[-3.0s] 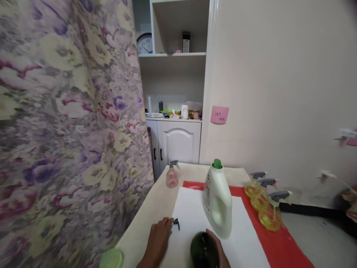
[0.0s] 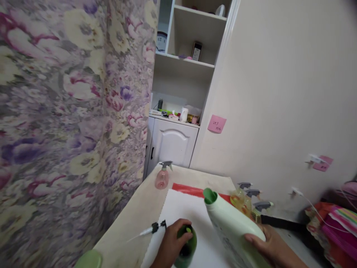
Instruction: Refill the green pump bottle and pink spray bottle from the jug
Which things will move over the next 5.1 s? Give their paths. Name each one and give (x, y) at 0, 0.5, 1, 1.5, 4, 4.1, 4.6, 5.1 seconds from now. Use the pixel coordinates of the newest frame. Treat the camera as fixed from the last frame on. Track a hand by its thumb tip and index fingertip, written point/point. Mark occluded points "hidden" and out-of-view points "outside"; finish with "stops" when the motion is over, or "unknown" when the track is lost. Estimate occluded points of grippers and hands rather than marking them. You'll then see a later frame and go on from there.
pale green detergent jug: (235, 231) (231, 241) (231, 239) (230, 238) (238, 234) stops
right hand: (244, 230)/(251, 239) (246, 249)/(251, 245) unknown

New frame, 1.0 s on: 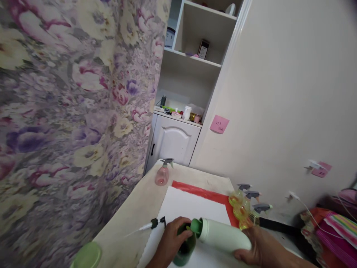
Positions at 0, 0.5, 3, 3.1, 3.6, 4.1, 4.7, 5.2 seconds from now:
pale green detergent jug: (231, 239) (231, 237) (238, 234) stops

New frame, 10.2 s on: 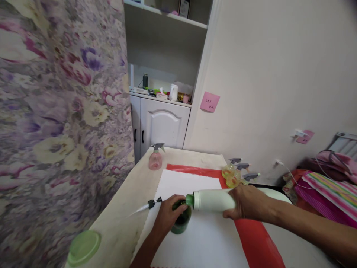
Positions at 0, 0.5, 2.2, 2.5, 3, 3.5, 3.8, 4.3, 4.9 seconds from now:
dark green bottle: (181, 217) (181, 217) (180, 218) (180, 213) (179, 215) (178, 217) (178, 217) (210, 231) (210, 234)
black pump head with tube: (151, 204) (151, 204) (151, 204) (151, 204) (151, 204) (151, 204) (156, 202) (159, 199) (213, 207)
pale green detergent jug: (229, 201) (229, 202) (212, 186) (193, 176) (192, 178) (192, 175) stops
left hand: (185, 206)/(188, 202) (185, 206)/(189, 202) (183, 206)/(186, 201) (182, 212)/(185, 201) (177, 215)/(178, 201) (148, 212)/(153, 202) (147, 207)/(154, 204) (154, 204)/(157, 198) (203, 209)/(188, 199)
right hand: (227, 215)/(234, 207) (227, 215)/(235, 208) (222, 176)/(229, 193) (206, 171)/(205, 185) (205, 184)/(204, 186) unknown

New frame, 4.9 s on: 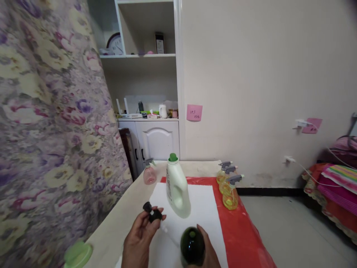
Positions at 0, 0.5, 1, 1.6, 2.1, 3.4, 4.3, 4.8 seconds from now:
black pump head with tube: (155, 215) (186, 212) (192, 231) (195, 230) (195, 230) (194, 222) (196, 225) (196, 225)
left hand: (157, 218)/(152, 210) (188, 215)/(183, 207) (194, 238)/(193, 224) (194, 245)/(192, 220) (193, 238)/(193, 224) (194, 234)/(191, 223) (195, 236)/(194, 225) (194, 235)/(190, 220)
right hand: outside/(198, 227) outside/(197, 227) (190, 267)/(196, 226) outside/(196, 227) outside/(196, 228) (191, 263)/(197, 226) stops

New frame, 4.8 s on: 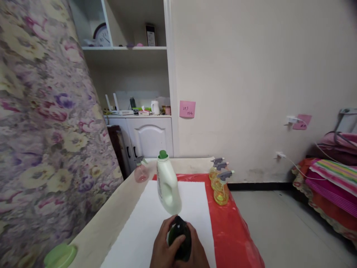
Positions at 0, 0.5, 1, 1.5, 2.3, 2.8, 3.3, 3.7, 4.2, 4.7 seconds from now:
left hand: (180, 233)/(177, 218) (182, 231)/(179, 223) (184, 231)/(183, 226) (182, 233)/(180, 220) (183, 233)/(183, 226) (182, 233)/(182, 225) (182, 230)/(182, 223) (181, 232)/(179, 224) (182, 233)/(181, 227) (181, 234)/(183, 227)

